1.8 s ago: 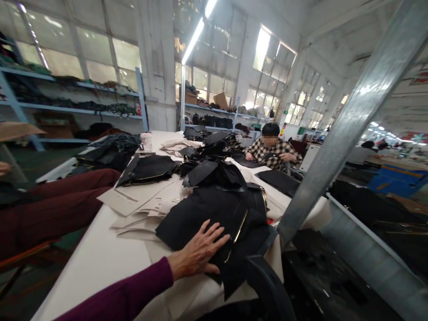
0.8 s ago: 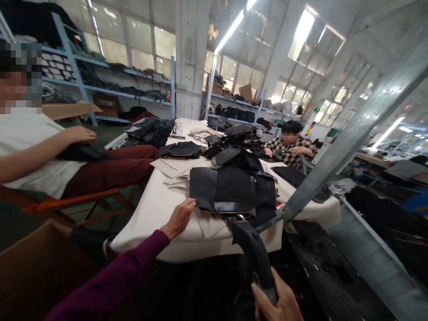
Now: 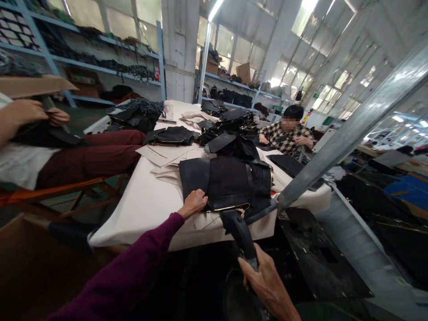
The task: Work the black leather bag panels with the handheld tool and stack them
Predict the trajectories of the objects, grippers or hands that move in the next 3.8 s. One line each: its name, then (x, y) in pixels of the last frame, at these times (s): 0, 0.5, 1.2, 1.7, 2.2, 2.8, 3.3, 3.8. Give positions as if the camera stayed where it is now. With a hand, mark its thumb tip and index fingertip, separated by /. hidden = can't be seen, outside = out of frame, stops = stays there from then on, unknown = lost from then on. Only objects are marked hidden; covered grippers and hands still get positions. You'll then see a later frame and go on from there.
dark handheld tool with curved nozzle: (249, 251) (225, 227) (225, 223) (256, 217) (264, 251) hidden hidden outside
black leather bag panel with gold zipper: (217, 183) (217, 180) (217, 180) (215, 180) (217, 181) (216, 184) (216, 185) (179, 238)
left hand: (208, 197)/(204, 204) (204, 200)/(198, 207) (205, 201)/(200, 207) (203, 202)/(203, 208) (204, 202)/(204, 208) (184, 195)/(195, 191) (186, 191)/(187, 194) (189, 212)/(196, 212)
right hand: (241, 256)/(242, 257) (219, 228)/(220, 227) (217, 221)/(219, 219) (249, 209)/(251, 214) (255, 249)/(256, 254) unknown

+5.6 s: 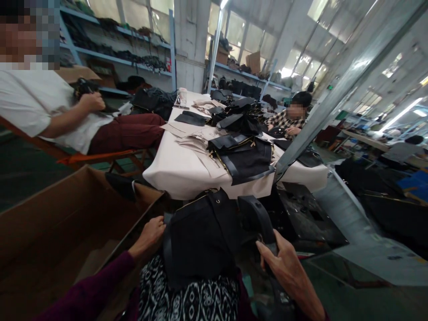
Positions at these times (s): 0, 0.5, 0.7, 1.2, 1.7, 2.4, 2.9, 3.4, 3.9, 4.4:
dark handheld tool with curved nozzle: (267, 239) (260, 245) (257, 238) (236, 226) (233, 228) (228, 219) (267, 229) (254, 240) (241, 204) (235, 202)
black leather bag panel with gold zipper: (199, 239) (204, 237) (205, 238) (200, 238) (196, 240) (194, 244) (197, 239) (208, 237) stops
left hand: (168, 224)/(170, 218) (219, 194)/(224, 189) (217, 197)/(221, 195) (209, 201)/(212, 200) (202, 202)/(204, 201) (203, 204)/(203, 201) (216, 201)/(212, 207) (213, 182)/(205, 188) (204, 188)/(201, 190) (206, 190)/(205, 192)
right hand: (258, 241)/(262, 244) (252, 248)/(253, 248) (249, 240)/(250, 240) (230, 231)/(233, 231) (229, 236)/(230, 235) (223, 221)/(226, 222) (260, 231)/(261, 235) (248, 249)/(247, 247) (234, 206)/(236, 208) (230, 204)/(232, 205)

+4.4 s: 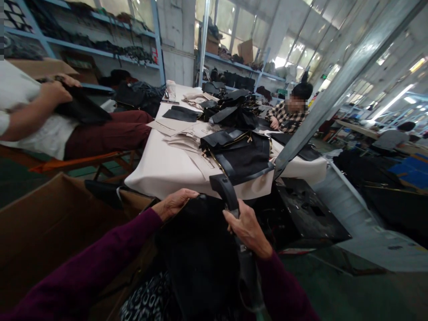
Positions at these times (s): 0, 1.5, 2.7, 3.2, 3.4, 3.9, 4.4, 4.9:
dark handheld tool with curved nozzle: (233, 212) hidden (253, 160) (247, 146) (248, 149) (253, 163) (213, 157) (213, 176)
black leather bag panel with gold zipper: (201, 254) hidden (175, 130) stops
black leather bag panel with gold zipper: (239, 155) (239, 155) (239, 155) (239, 155) (239, 151) (217, 137) (209, 144) (197, 167)

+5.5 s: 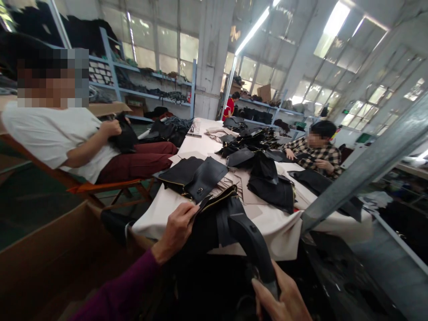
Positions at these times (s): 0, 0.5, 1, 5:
dark handheld tool with curved nozzle: (263, 266) (305, 302) outside hidden
black leather bag panel with gold zipper: (211, 230) (207, 259) (195, 310) (227, 212)
left hand: (194, 216)/(202, 210) (194, 222)/(189, 223) (176, 261)/(178, 261) (250, 207)/(249, 206)
right hand: (253, 277)/(255, 280) (292, 311)/outside outside unknown

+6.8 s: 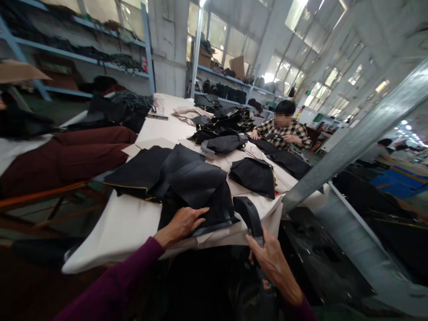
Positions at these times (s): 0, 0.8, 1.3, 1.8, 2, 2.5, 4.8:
dark handheld tool with curved nozzle: (256, 234) (264, 266) (257, 272) (246, 282) (224, 277) (245, 278) hidden
black leather bag panel with gold zipper: (196, 192) (203, 196) (201, 194) (179, 237) (182, 279) (184, 314) (207, 200)
left hand: (204, 219)/(209, 209) (230, 177)/(227, 174) (204, 149)/(198, 157) (162, 183)/(172, 182) (170, 201)/(179, 198) (184, 234)/(200, 227) (194, 240)/(199, 235)
right hand: (248, 236)/(250, 239) (260, 280)/(260, 277) unknown

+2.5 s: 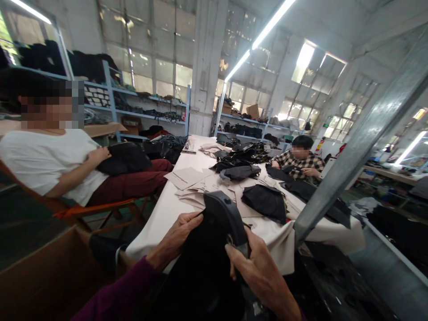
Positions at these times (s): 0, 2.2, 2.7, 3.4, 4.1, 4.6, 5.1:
dark handheld tool with curved nozzle: (237, 239) hidden (291, 307) (253, 277) (269, 277) (261, 267) (278, 257)
black leather bag panel with gold zipper: (204, 263) (221, 214) (223, 213) (217, 210) (218, 220) stops
left hand: (207, 217)/(215, 218) (210, 245)/(214, 242) (229, 222)/(224, 225) (221, 233)/(223, 230) (229, 213)/(226, 219) (232, 220)/(231, 226) (233, 218)/(234, 218)

